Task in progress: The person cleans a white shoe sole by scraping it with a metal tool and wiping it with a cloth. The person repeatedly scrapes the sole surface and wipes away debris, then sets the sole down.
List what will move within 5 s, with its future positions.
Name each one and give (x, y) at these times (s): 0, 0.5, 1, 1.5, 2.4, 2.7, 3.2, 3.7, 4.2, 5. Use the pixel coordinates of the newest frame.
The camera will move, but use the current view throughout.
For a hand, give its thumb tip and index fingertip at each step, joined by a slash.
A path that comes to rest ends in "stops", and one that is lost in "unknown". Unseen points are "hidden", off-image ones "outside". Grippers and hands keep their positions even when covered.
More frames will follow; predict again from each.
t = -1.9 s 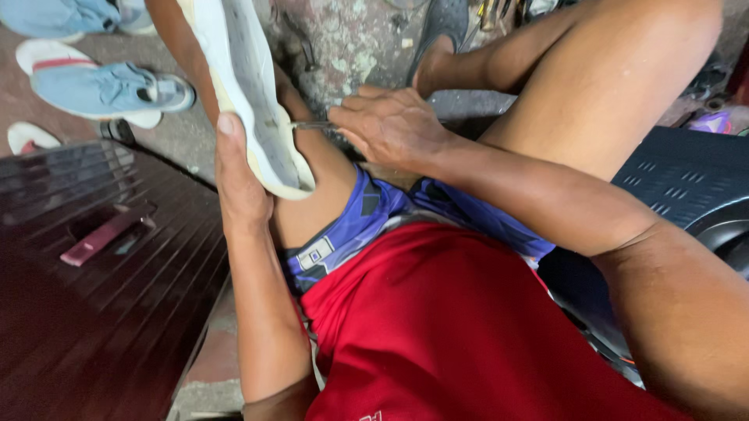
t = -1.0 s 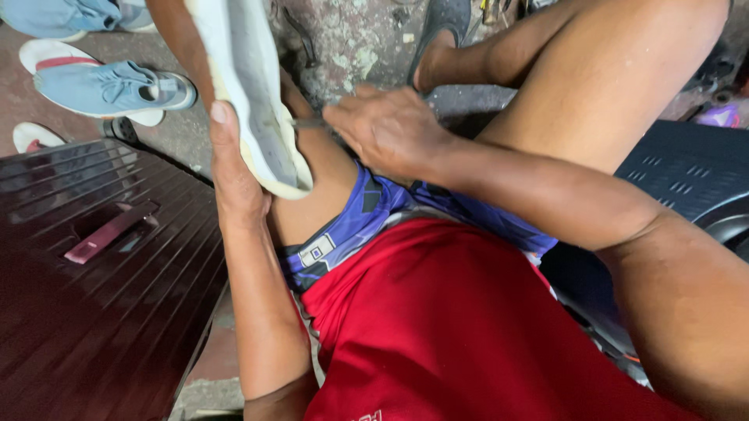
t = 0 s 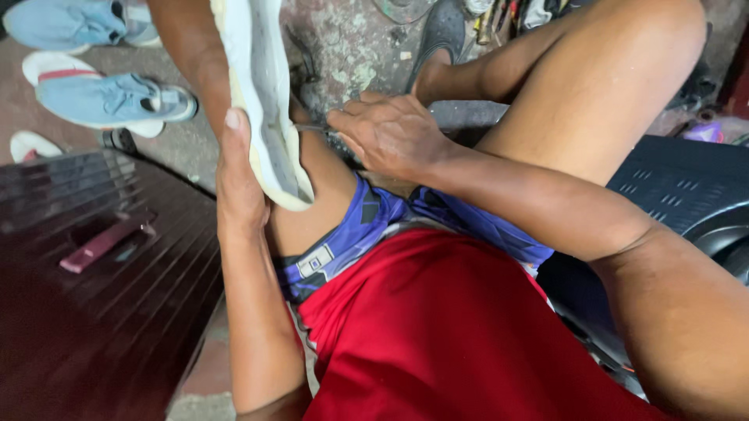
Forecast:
white shoe sole: (261, 96) (258, 86) (239, 47) outside outside outside (407, 1) (421, 3) (422, 11) outside
metal scissors: (320, 127) (324, 149) (348, 156) (436, 90) hidden hidden (557, 46) (522, 71) (509, 77) (509, 77)
left hand: (226, 110)/(261, 82) (228, 111)/(256, 89) (227, 143)/(244, 100) (301, 113)/(294, 19) outside outside (411, 21)/(416, 18) (418, 12)/(415, 14) (420, 29)/(417, 19) (444, 3)/outside
right hand: (341, 134)/(338, 119) (343, 159)/(342, 149) (358, 169)/(365, 155) (442, 61)/(477, 95) outside unknown

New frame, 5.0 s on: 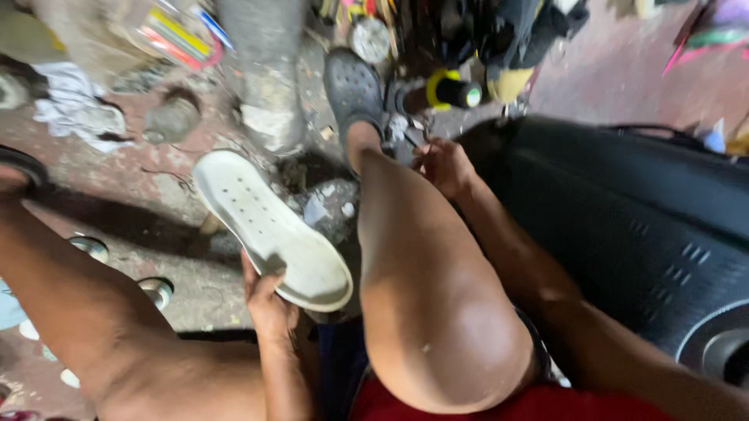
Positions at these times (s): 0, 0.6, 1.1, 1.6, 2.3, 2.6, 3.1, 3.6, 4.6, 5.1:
white shoe sole: (272, 232) (127, 384) outside outside outside outside outside outside outside outside
small red sandpaper piece: (426, 146) (440, 256) outside outside outside outside outside outside outside outside
left hand: (278, 275)/(255, 233) outside/(129, 365) outside outside outside outside outside outside outside outside
right hand: (433, 140)/(423, 152) (439, 265)/(444, 239) outside outside outside outside outside outside outside outside

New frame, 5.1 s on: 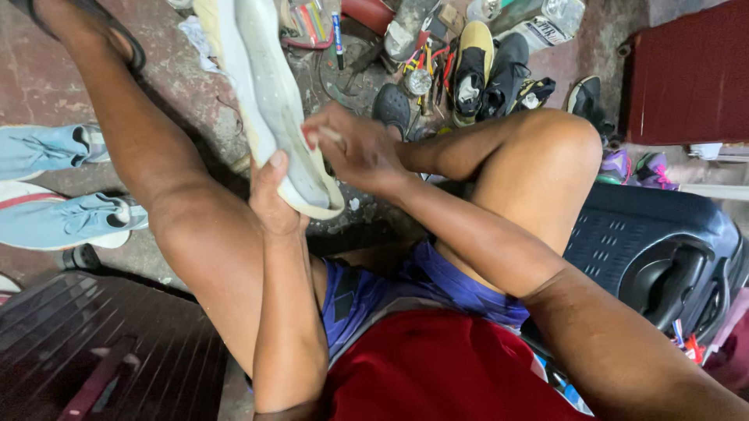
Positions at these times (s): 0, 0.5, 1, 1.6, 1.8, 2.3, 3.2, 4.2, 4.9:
white shoe sole: (272, 103) (225, 104) (256, 110) (259, 112) (202, 107) (165, 152) (208, 111) (324, 120) (242, 131)
small red sandpaper piece: (318, 137) (339, 146) (304, 183) (323, 214) (350, 172) (342, 190) (297, 162) (313, 190) (315, 193)
left hand: (274, 158)/(282, 114) (252, 179)/(233, 97) (273, 172)/(241, 91) (277, 183)/(231, 83) (250, 194)/(189, 87) (185, 211)/(246, 114) (196, 191)/(231, 122) (243, 207)/(262, 105) (260, 178)/(226, 138)
right hand: (315, 140)/(313, 127) (331, 149)/(325, 144) (308, 172)/(302, 161) (312, 197)/(312, 197) (321, 158)/(333, 174) (317, 177)/(315, 177) (305, 169)/(295, 158) (313, 171)/(303, 156) (310, 173)/(300, 178)

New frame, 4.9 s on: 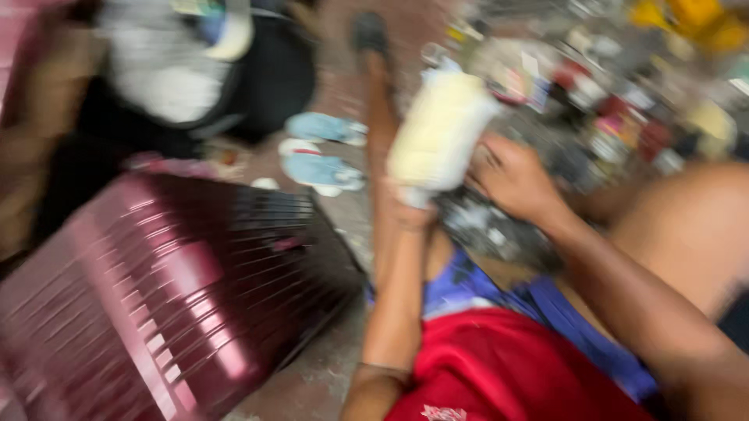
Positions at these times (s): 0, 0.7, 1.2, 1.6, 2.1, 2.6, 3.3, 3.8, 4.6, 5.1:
white shoe sole: (439, 134) (387, 153) (395, 141) (443, 172) (487, 187) (497, 207) (472, 206) (475, 193) (471, 171) (471, 171)
small red sandpaper piece: (472, 189) (471, 182) (532, 152) (492, 143) (519, 177) (706, 154) outside hidden hidden hidden
left hand: (438, 167)/(427, 139) (397, 201)/(435, 140) (406, 175)/(446, 156) (441, 199)/(493, 196) (452, 184)/(460, 175) (476, 170)/(472, 162) (468, 184)/(459, 176) (471, 169)/(453, 166) (476, 126)/(469, 123) (510, 110)/(507, 109)
right hand: (473, 172)/(465, 174) (466, 193)/(463, 189) (533, 136)/(523, 148) (490, 151)/(478, 152) (493, 177)/(498, 183) (644, 165)/(671, 133) outside (659, 236)/(656, 244) (600, 245)/(620, 246) (618, 233)/(628, 232)

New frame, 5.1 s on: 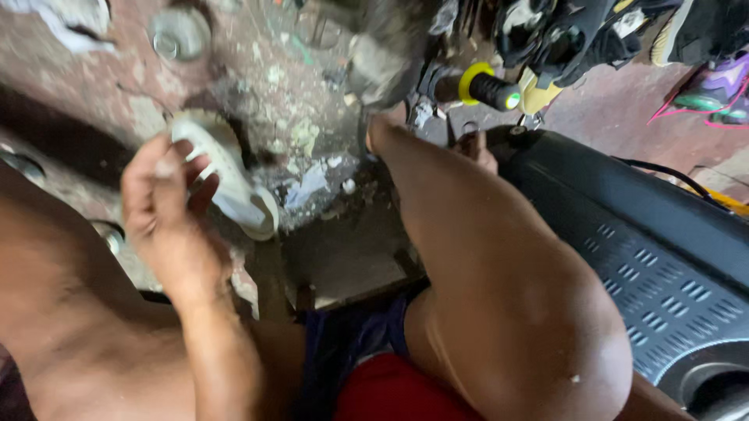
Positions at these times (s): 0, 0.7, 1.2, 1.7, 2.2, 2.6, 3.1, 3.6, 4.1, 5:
metal scissors: (466, 134) (505, 79) (528, 72) (451, 83) (445, 98) (395, 78) (330, 50) stops
small pale blue cloth: (308, 184) (308, 184) (308, 184) (308, 184) (308, 184) (308, 184) (308, 184) (339, 160) (386, 134) hidden
left hand: (166, 159)/(165, 143) (377, 144)/(373, 126) (460, 108)/(466, 99) (399, 98)/(401, 92) (410, 100)/(420, 95) (313, 135)/(300, 112) (299, 180)/(287, 176) (342, 173)/(334, 172) (354, 145)/(351, 132) (222, 95)/(187, 90)
right hand: (475, 140)/(487, 133) (522, 83)/(522, 80) (510, 99)/(512, 96) (430, 108)/(423, 105) (442, 94)/(445, 87) (432, 108)/(437, 96) (431, 119)/(436, 110) (419, 113)/(414, 102) (383, 127)/(375, 121) (386, 100)/(381, 72)

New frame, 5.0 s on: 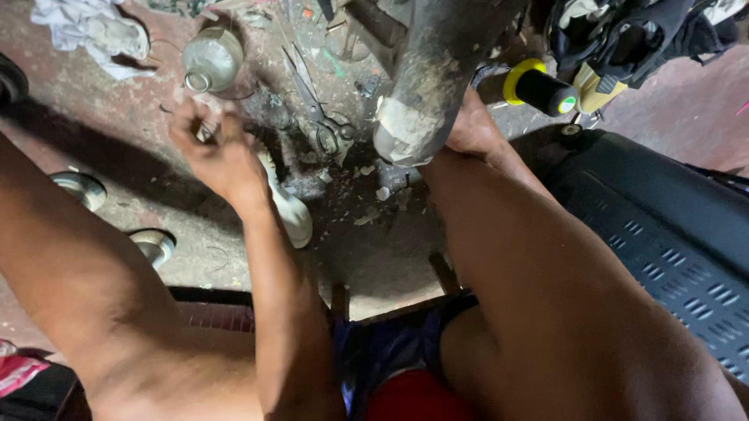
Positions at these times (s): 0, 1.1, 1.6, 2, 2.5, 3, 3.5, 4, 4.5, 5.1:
white shoe sole: (283, 205) (283, 205) (283, 205) (283, 205) (283, 205) (283, 205) (257, 194) (264, 294) outside outside
small pale blue cloth: hidden (445, 104) (435, 120) (432, 132) (441, 120) (443, 100) (471, 124) outside hidden hidden
small clear glass bottle: (212, 61) (364, 168) (369, 179) (362, 194) (289, 116) (179, 53) (175, 37) (175, 37) hidden hidden
left hand: (235, 112)/(201, 110) (381, 181)/(348, 172) (387, 191)/(358, 175) (383, 196)/(357, 184) (318, 131)/(271, 96) (224, 62)/(157, 29) (219, 174)/(192, 159) (255, 217)/(222, 212) outside outside
right hand: (401, 110)/(395, 80) (391, 117)/(380, 108) (387, 134)/(382, 125) (387, 133)/(377, 124) (402, 113)/(388, 102) (405, 104)/(397, 105) (440, 96)/(432, 91) (589, 292)/(580, 277) unknown

